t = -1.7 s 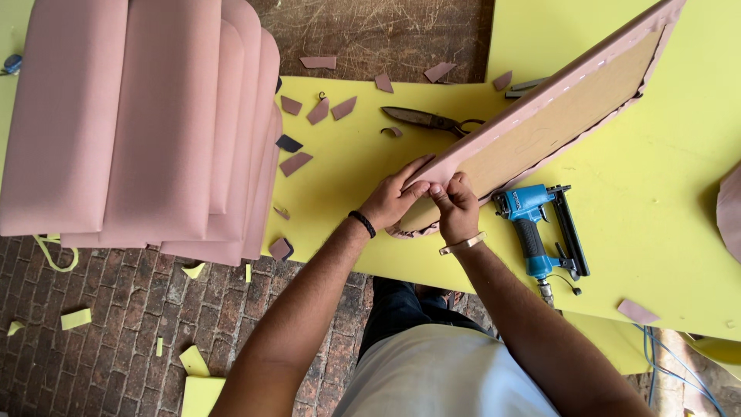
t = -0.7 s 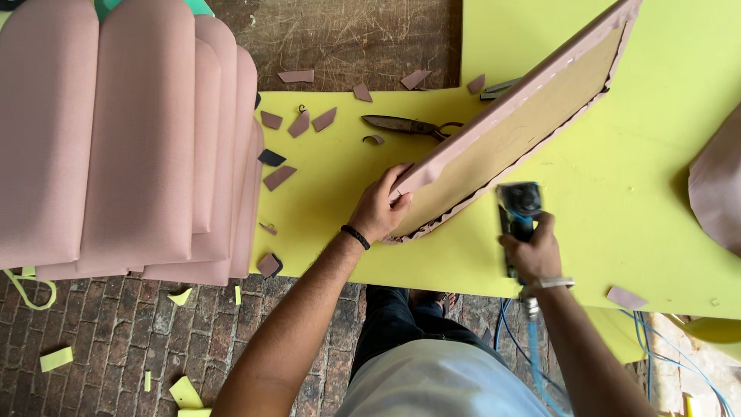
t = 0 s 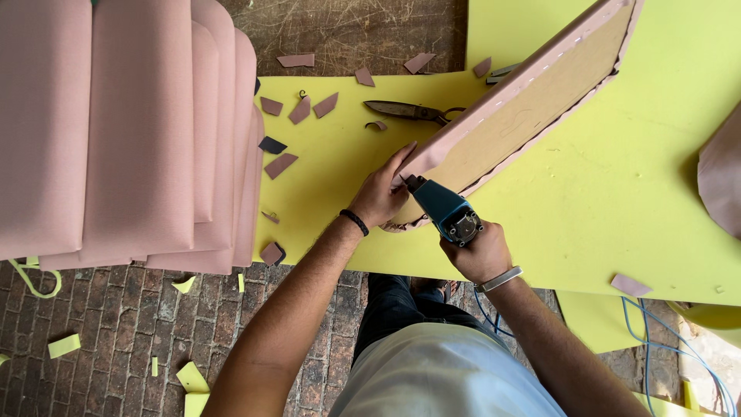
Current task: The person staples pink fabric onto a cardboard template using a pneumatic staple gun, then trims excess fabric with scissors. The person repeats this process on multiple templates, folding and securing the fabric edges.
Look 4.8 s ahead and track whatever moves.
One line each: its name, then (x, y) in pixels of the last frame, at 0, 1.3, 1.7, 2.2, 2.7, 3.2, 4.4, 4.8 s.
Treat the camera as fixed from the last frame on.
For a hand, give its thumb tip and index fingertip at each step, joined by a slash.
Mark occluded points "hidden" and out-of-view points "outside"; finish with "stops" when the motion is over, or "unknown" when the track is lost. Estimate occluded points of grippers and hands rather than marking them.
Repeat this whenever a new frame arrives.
pink upholstered panel: (521, 118) (519, 119) (516, 123) (511, 123) (500, 143) (430, 189) (236, 105) (201, 106)
blue pneumatic staple gun: (446, 211) (477, 193) (459, 209) (496, 175) (644, 197) (631, 231) stops
left hand: (411, 186)/(412, 143) (424, 179)/(435, 129) (410, 200)/(431, 132) (410, 195)/(426, 134) (359, 192)/(392, 177) (339, 248)/(342, 230) (188, 159)/(139, 143) (107, 154)/(75, 130)
right hand: (445, 239)/(451, 234) (464, 220)/(471, 207) (455, 233)/(469, 230) (486, 205)/(493, 194) (614, 219)/(657, 193) (515, 198)/(565, 169) (337, 194)/(333, 193) (278, 150)/(291, 149)

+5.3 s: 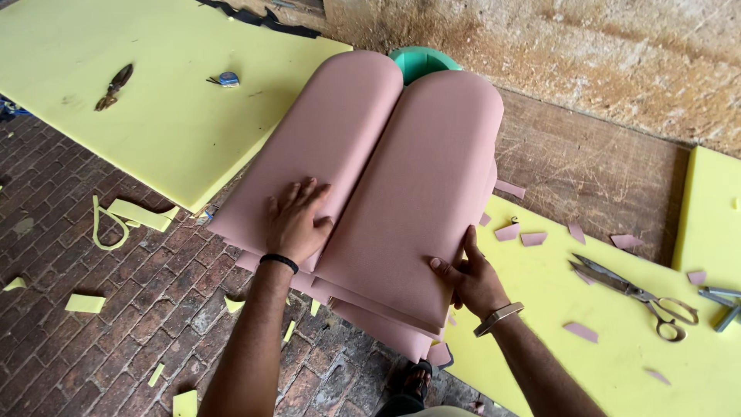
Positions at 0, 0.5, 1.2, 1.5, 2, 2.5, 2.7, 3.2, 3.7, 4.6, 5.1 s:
pink upholstered panel: (417, 199) (420, 220) stops
pink fabric piece with grey backing: outside outside outside outside outside outside outside outside outside (628, 411) outside
left hand: (330, 219)/(326, 183) (538, 342)/(549, 302) outside outside outside outside outside outside outside (483, 361)/(452, 347) (486, 355)/(474, 355)
right hand: (429, 260)/(477, 229) (514, 355)/(517, 337) outside outside outside outside outside outside outside outside outside

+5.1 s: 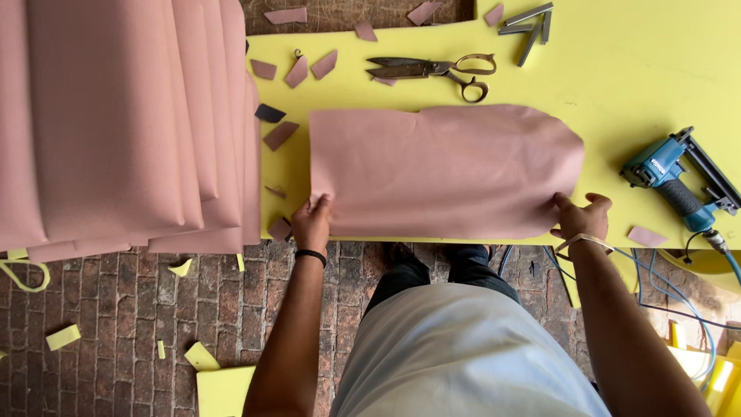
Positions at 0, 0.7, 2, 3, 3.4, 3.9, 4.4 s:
pink fabric piece with grey backing: (442, 171) (450, 183) (453, 181) (447, 177) (446, 178) (472, 129) (470, 231)
left hand: (327, 193)/(326, 198) (325, 204)/(329, 206) (334, 217)/(326, 218) (368, 181)/(349, 153) (356, 196)/(336, 190) (299, 147)/(311, 137) (348, 158)/(353, 132)
right hand: (557, 195)/(584, 199) (581, 184)/(579, 181) (568, 178)/(588, 179) (480, 159)/(526, 124) (505, 175)/(547, 145) (645, 102)/(617, 90) (574, 145)/(562, 152)

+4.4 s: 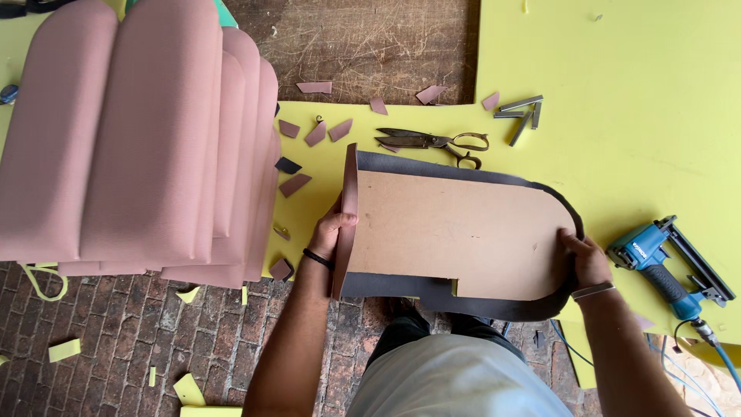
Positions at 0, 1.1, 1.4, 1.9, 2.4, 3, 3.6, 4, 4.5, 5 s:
pink fabric piece with grey backing: (461, 295) (465, 303) (458, 299) (451, 300) (451, 300) (451, 300) (451, 300) (449, 296) (447, 287) (431, 149)
notched cardboard template: (461, 234) (465, 249) (458, 242) (454, 242) (456, 244) (456, 243) (456, 242) (456, 242) (452, 227) (468, 207)
left hand: (352, 217)/(359, 193) (383, 221)/(366, 204) (378, 209)/(359, 191) (363, 227)/(358, 219) (364, 227)/(360, 217) (364, 228)/(360, 219) (362, 232)/(349, 218) (350, 229)/(337, 222) (357, 191)/(359, 183) (454, 124)/(462, 118)
right hand: (564, 223)/(554, 228) (580, 232)/(582, 229) (575, 230)/(582, 220) (554, 242)/(553, 241) (561, 246)/(563, 245) (555, 247)/(556, 246) (545, 249)/(555, 240) (547, 256)/(561, 228) (548, 245)/(557, 222) (527, 153)/(496, 165)

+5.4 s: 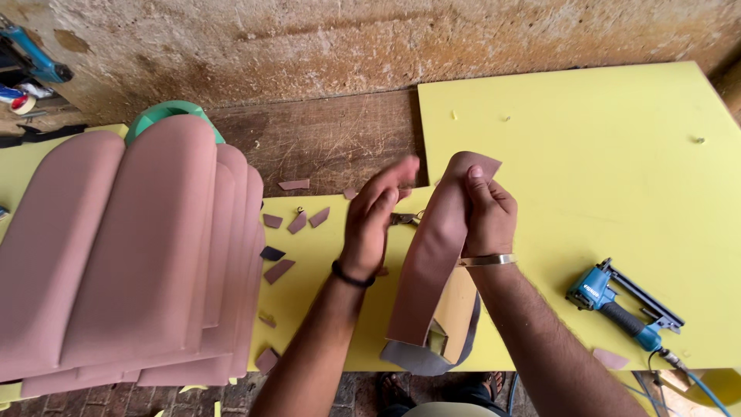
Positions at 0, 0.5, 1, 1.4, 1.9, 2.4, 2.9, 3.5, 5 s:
blue pneumatic staple gun: (619, 303) (619, 303) (593, 291) (553, 256) (512, 240) (527, 286) (560, 312) (560, 312) (536, 302)
pink fabric piece with grey backing: (434, 255) (415, 259) (418, 261) (427, 259) (417, 271) (425, 267) (464, 270) (468, 245) (472, 234)
notched cardboard template: (455, 307) (439, 318) (454, 288) (453, 287) (452, 297) (453, 291) (491, 273) (471, 298) (471, 302)
left hand: (393, 186)/(409, 158) (433, 218)/(428, 176) (435, 232)/(429, 186) (442, 227)/(430, 176) (433, 241)/(424, 183) (454, 220)/(433, 170) (470, 247)/(474, 189) (457, 292)/(449, 225) (438, 299)/(444, 218)
right hand: (474, 171)/(457, 182) (459, 192)/(443, 192) (569, 315)/(595, 274) (546, 286)/(542, 258) (513, 272)/(506, 248) (499, 303)/(506, 265) (448, 328)/(452, 278) (453, 320)/(473, 256) (528, 331)/(518, 286)

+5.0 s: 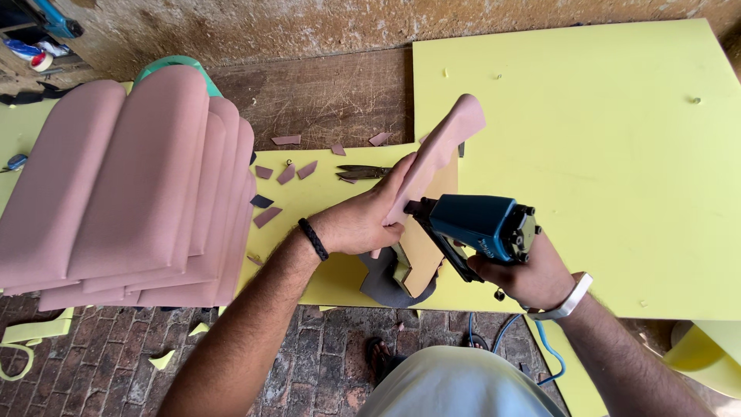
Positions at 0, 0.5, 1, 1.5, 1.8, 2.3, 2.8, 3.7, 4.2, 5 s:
blue pneumatic staple gun: (475, 229) (520, 232) (510, 234) (510, 234) (510, 234) (510, 234) (510, 234) (470, 198) (453, 187) (555, 258)
pink fabric piece with grey backing: (428, 171) (412, 167) (450, 199) (401, 113) (360, 155) (387, 177) (377, 181) (394, 164) (382, 159) (446, 261)
notched cardboard template: (426, 237) (419, 222) (418, 272) (407, 198) (385, 199) (396, 228) (388, 225) (404, 217) (396, 216) (416, 234)
left hand: (396, 233)/(406, 158) (396, 221)/(392, 151) (420, 244)/(450, 193) (314, 200)/(325, 168) (367, 174)/(362, 130) (372, 128)/(412, 120) (385, 158)/(393, 163) (393, 186)/(388, 160) (380, 184)/(382, 158) (336, 261)/(318, 258)
right hand: (478, 265)/(474, 225) (503, 248)/(518, 206) (454, 228)/(429, 186) (505, 200)/(506, 218) (434, 200)/(434, 204) (411, 159)/(400, 182) (400, 159)/(389, 179) (470, 242)/(474, 216) (460, 230)/(463, 216) (522, 276)/(532, 253)

